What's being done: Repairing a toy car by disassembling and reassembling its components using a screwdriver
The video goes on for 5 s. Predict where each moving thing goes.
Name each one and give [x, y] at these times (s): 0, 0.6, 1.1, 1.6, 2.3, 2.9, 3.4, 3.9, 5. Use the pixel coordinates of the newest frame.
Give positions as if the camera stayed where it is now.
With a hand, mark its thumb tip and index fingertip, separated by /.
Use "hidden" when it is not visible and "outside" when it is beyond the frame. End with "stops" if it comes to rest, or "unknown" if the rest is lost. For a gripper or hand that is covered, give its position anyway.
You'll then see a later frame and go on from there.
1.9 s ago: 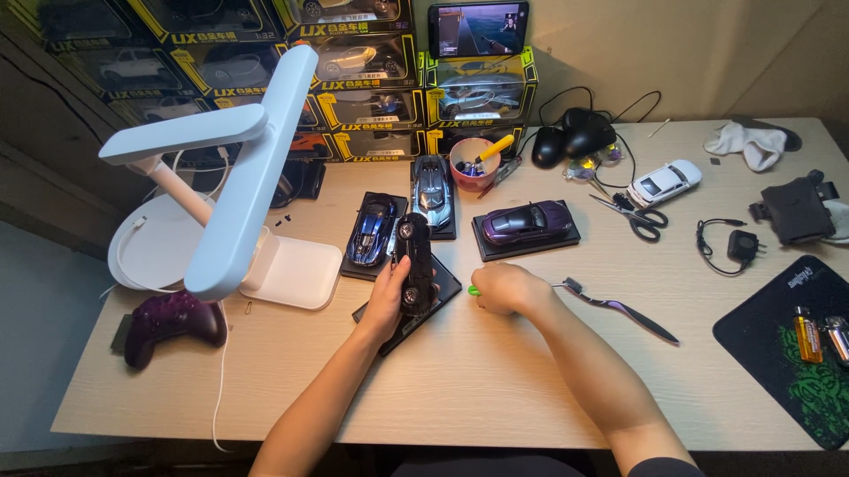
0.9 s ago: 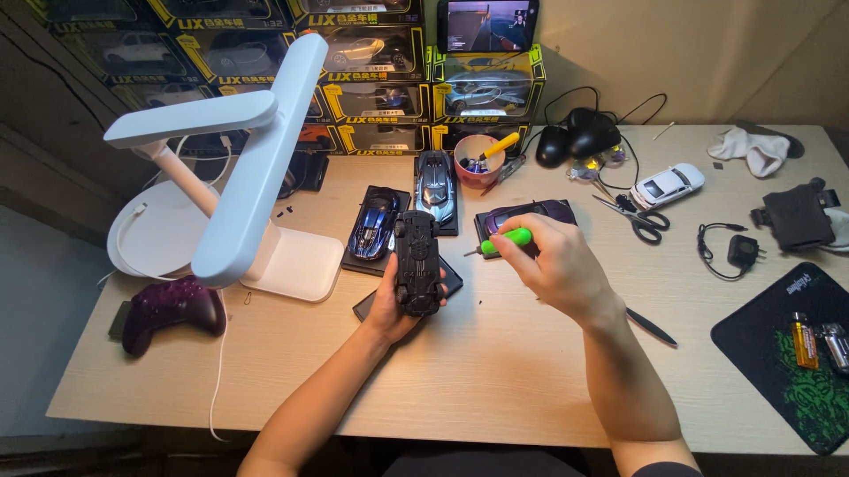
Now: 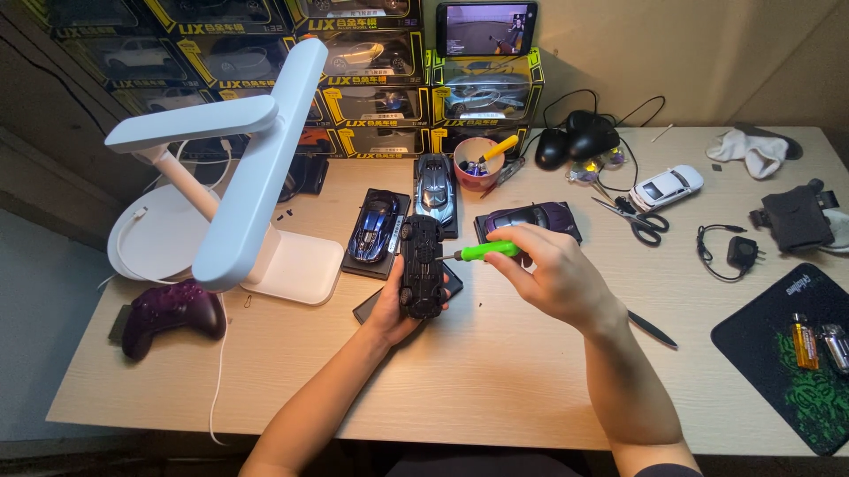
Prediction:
left hand: [397, 253]/[440, 270] [396, 254]/[441, 269] [393, 251]/[438, 267] [393, 251]/[438, 267] [402, 254]/[441, 270] [404, 255]/[442, 270] [407, 254]/[444, 271] [409, 255]/[445, 273] [416, 258]/[449, 276]
right hand: [491, 251]/[485, 240] [488, 244]/[491, 237] [485, 241]/[487, 236] [482, 242]/[487, 239] [485, 247]/[484, 241] [483, 263]/[496, 208] [493, 250]/[493, 227] [492, 238]/[493, 230] [477, 253]/[481, 238]

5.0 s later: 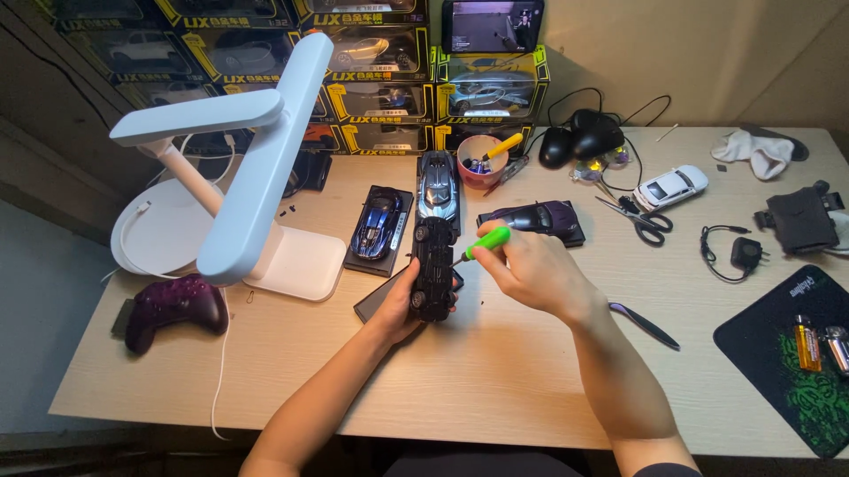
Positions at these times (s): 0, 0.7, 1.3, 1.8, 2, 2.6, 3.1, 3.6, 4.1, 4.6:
green screwdriver: [487, 242] [492, 236] [458, 262] [455, 268] [459, 265] [493, 237] [484, 243] stops
left hand: [418, 255]/[451, 273] [401, 250]/[440, 266] [410, 254]/[449, 268] [420, 260]/[450, 269] [416, 257]/[449, 270] [398, 248]/[441, 264] stops
right hand: [479, 250]/[483, 236] [492, 234]/[500, 231] [454, 266]/[455, 262] [466, 270]/[462, 264] [459, 269]/[463, 263] [494, 239]/[501, 232] [487, 246]/[489, 239] [482, 246]/[496, 246] [489, 251]/[493, 227] [488, 235]/[497, 205]

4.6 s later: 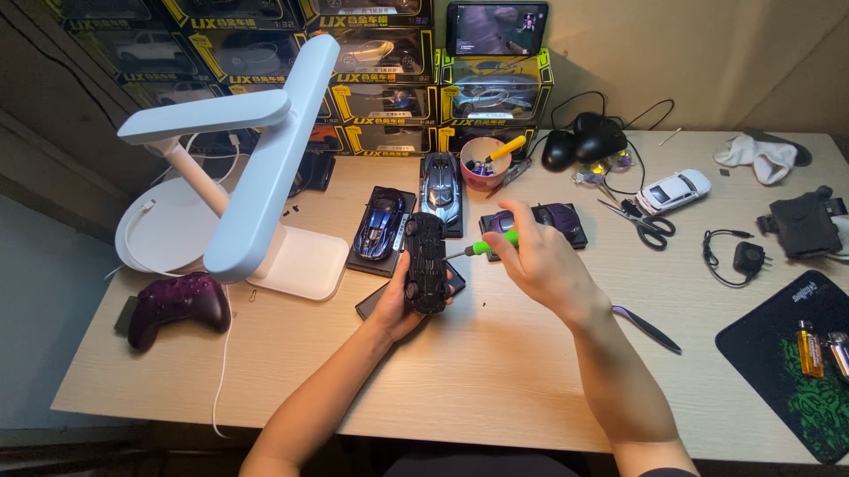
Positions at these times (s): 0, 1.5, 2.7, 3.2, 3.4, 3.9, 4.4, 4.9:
black toy car: [426, 264] [433, 269] [429, 266] [422, 262] [409, 253] [404, 249] [403, 250] [397, 244]
green screwdriver: [486, 245] hidden [488, 280] [524, 234] [504, 247] [471, 274] [469, 273] [462, 281]
left hand: [404, 249]/[444, 266] [418, 257]/[455, 269] [408, 253]/[448, 269] [395, 251]/[442, 263] [385, 251]/[431, 253] [407, 263]/[422, 251] [410, 262]/[421, 249] [413, 258]/[408, 248]
right hand: [492, 237]/[500, 207] [458, 267]/[464, 267] [486, 293]/[493, 297] [507, 226]/[508, 234] [500, 257]/[521, 248] [478, 275]/[492, 267] [475, 273]/[486, 264] [469, 282]/[476, 279]

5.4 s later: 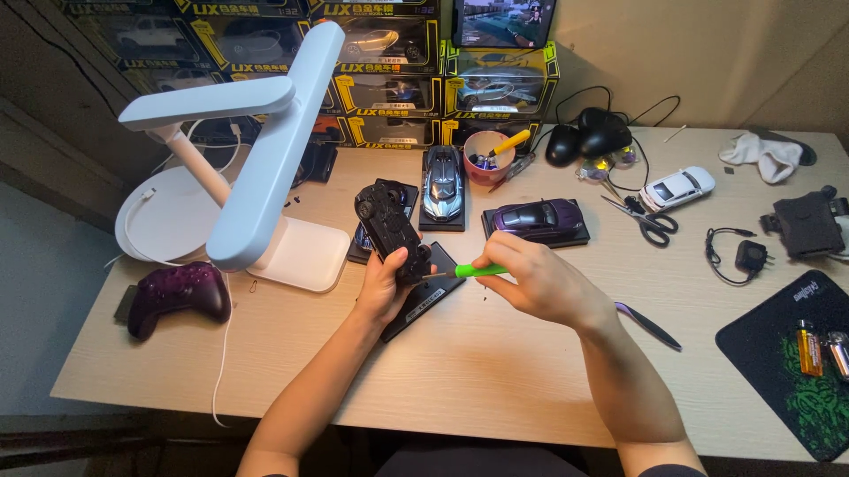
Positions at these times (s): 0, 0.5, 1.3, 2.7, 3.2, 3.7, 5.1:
left hand: [408, 247]/[406, 235] [409, 248]/[407, 236] [406, 245]/[405, 234] [416, 257]/[405, 237] stops
right hand: [476, 277]/[480, 267] [484, 261]/[479, 218] [478, 274]/[480, 227] [481, 272]/[483, 241] [473, 282]/[471, 267] [473, 274]/[466, 266] [480, 276]/[469, 252]

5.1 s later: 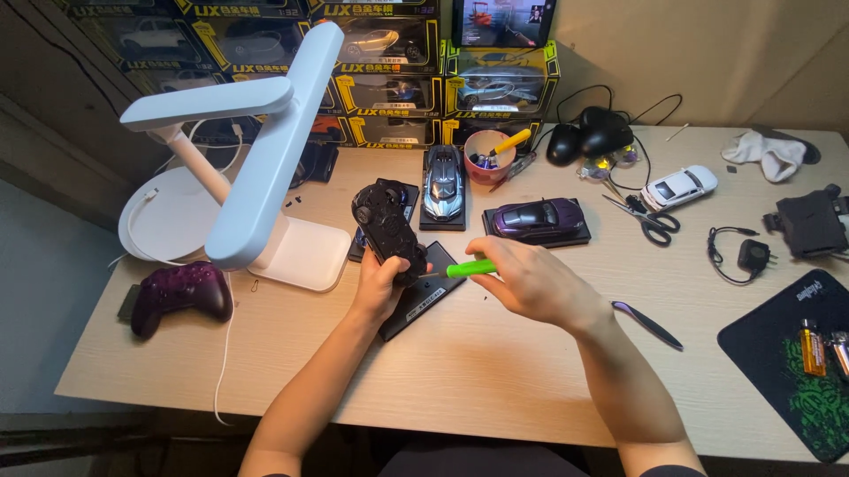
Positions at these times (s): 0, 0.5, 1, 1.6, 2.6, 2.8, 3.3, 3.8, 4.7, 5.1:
black toy car: [389, 235] [445, 241] [486, 269] [404, 221] [404, 211] stops
green screwdriver: [466, 269] [481, 232] [481, 223] [494, 216] [490, 253] [491, 251] [485, 256] [481, 260] stops
left hand: [410, 262]/[402, 236] [460, 272]/[430, 218] [476, 289]/[474, 241] [426, 244]/[417, 211] [436, 247]/[404, 217] [435, 246]/[404, 216] [434, 246]/[398, 210] stops
right hand: [478, 276]/[467, 252] [482, 224]/[467, 242] [478, 228]/[462, 241] [523, 220]/[515, 232] [508, 248]/[505, 243] [512, 249]/[507, 243] [504, 249]/[504, 261] [495, 257]/[494, 242] [499, 263]/[499, 241] [508, 251]/[505, 227]

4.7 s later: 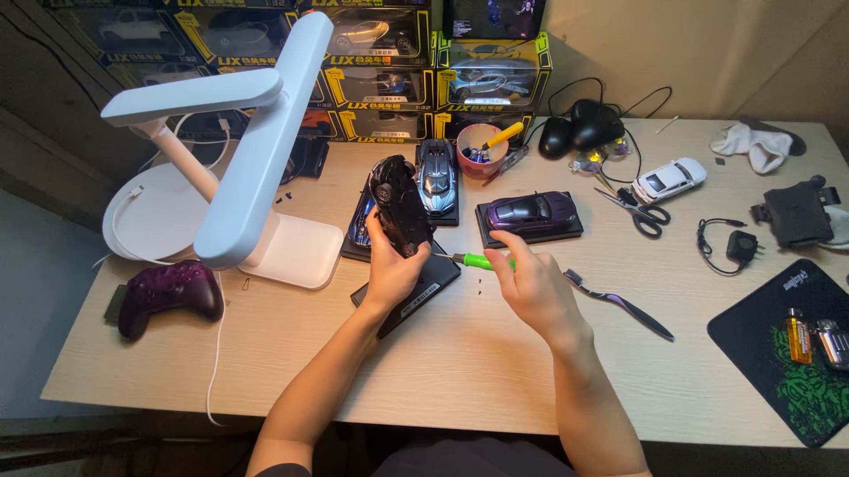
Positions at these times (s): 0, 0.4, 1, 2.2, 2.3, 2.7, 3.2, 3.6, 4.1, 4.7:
black toy car: [399, 205] [401, 205] [393, 203] [448, 258] [481, 281] [406, 222] [402, 208] [402, 207] [363, 194] [379, 198]
green screwdriver: [479, 261] [481, 259] [476, 259] [470, 252] [467, 237] [476, 233] [485, 243] [489, 239] [431, 312] [503, 255]
left hand: [425, 243]/[391, 201] [428, 244]/[394, 200] [422, 240]/[388, 200] [447, 260]/[429, 236] [455, 274]/[466, 261] [434, 247]/[395, 211] [432, 246]/[401, 214] [432, 246]/[401, 213] [404, 227]/[366, 201] [416, 233]/[382, 203]
right hand: [493, 258]/[494, 236] [503, 246]/[500, 222] [497, 254]/[495, 225] [471, 239]/[449, 240] [469, 239]/[449, 243] [474, 234]/[465, 247] [490, 255]/[489, 269] [495, 262]/[493, 272] [431, 330]/[439, 324] [488, 282]/[500, 273]

